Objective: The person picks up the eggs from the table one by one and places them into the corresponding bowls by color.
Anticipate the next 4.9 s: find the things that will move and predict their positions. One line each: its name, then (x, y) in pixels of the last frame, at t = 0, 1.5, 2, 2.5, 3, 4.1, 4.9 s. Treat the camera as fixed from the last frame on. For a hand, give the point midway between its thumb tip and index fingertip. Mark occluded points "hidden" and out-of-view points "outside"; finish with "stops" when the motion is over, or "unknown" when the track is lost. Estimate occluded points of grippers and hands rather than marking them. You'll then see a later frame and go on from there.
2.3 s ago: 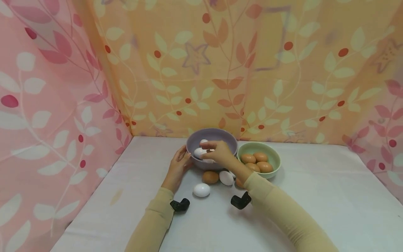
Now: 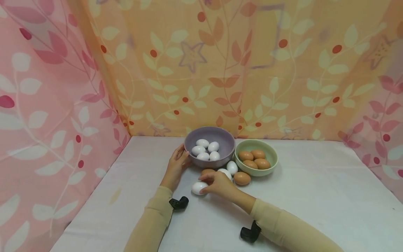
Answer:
white egg: (200, 188) (207, 165) (212, 146) (211, 146) (210, 147) (211, 151) (212, 150)
right hand: (198, 188) (206, 165) (211, 146) (209, 144) (209, 145) (210, 151) (213, 147)

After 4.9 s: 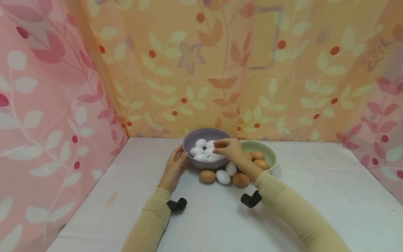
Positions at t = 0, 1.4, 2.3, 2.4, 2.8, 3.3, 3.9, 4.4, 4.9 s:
right hand: (212, 148) (240, 175) (241, 179) (242, 180) (242, 183) stops

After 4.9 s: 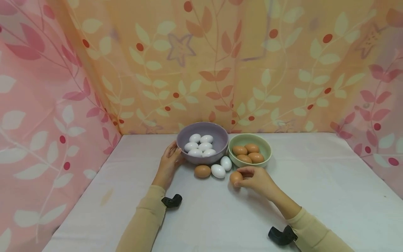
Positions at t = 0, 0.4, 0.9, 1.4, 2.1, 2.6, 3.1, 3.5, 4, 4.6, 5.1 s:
brown egg: (237, 179) (238, 177) (238, 175) (239, 172) (240, 170) (244, 161) (244, 153) (240, 150) (239, 149) stops
right hand: (235, 178) (236, 176) (237, 174) (239, 171) (240, 168) (244, 158) (244, 150) (240, 147) (237, 148) stops

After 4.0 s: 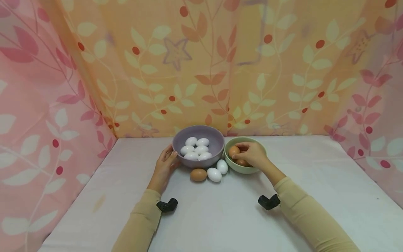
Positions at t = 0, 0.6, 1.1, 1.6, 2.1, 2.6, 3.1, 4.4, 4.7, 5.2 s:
brown egg: (198, 175) (198, 175) (198, 175) (198, 175) (198, 175) (198, 175) (198, 175) (198, 175) (197, 178) (191, 184)
right hand: (234, 151) (231, 153) (233, 152) (232, 155) (221, 169) (215, 174) (212, 175) (211, 177) stops

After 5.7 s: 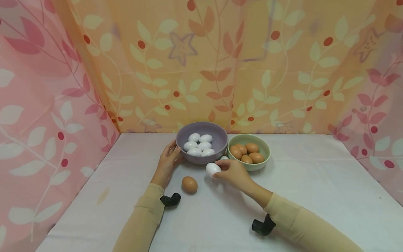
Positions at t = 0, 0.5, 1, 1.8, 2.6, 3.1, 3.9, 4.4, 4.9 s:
white egg: (213, 170) (214, 162) (216, 159) (209, 147) (203, 142) (203, 142) (202, 146) (202, 150) (202, 150)
right hand: (213, 171) (214, 162) (215, 158) (208, 147) (202, 143) (202, 144) (201, 145) (203, 144) (196, 153)

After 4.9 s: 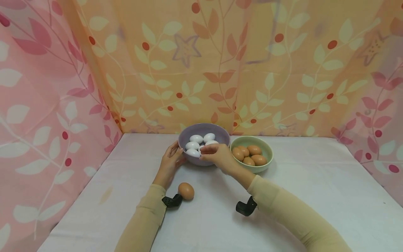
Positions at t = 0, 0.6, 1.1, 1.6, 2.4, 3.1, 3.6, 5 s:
brown egg: (186, 191) (186, 191) (186, 191) (186, 191) (186, 191) (186, 191) (191, 192) (231, 162)
right hand: (199, 155) (195, 166) (193, 176) (189, 184) (185, 190) (184, 191) (189, 191) (230, 160)

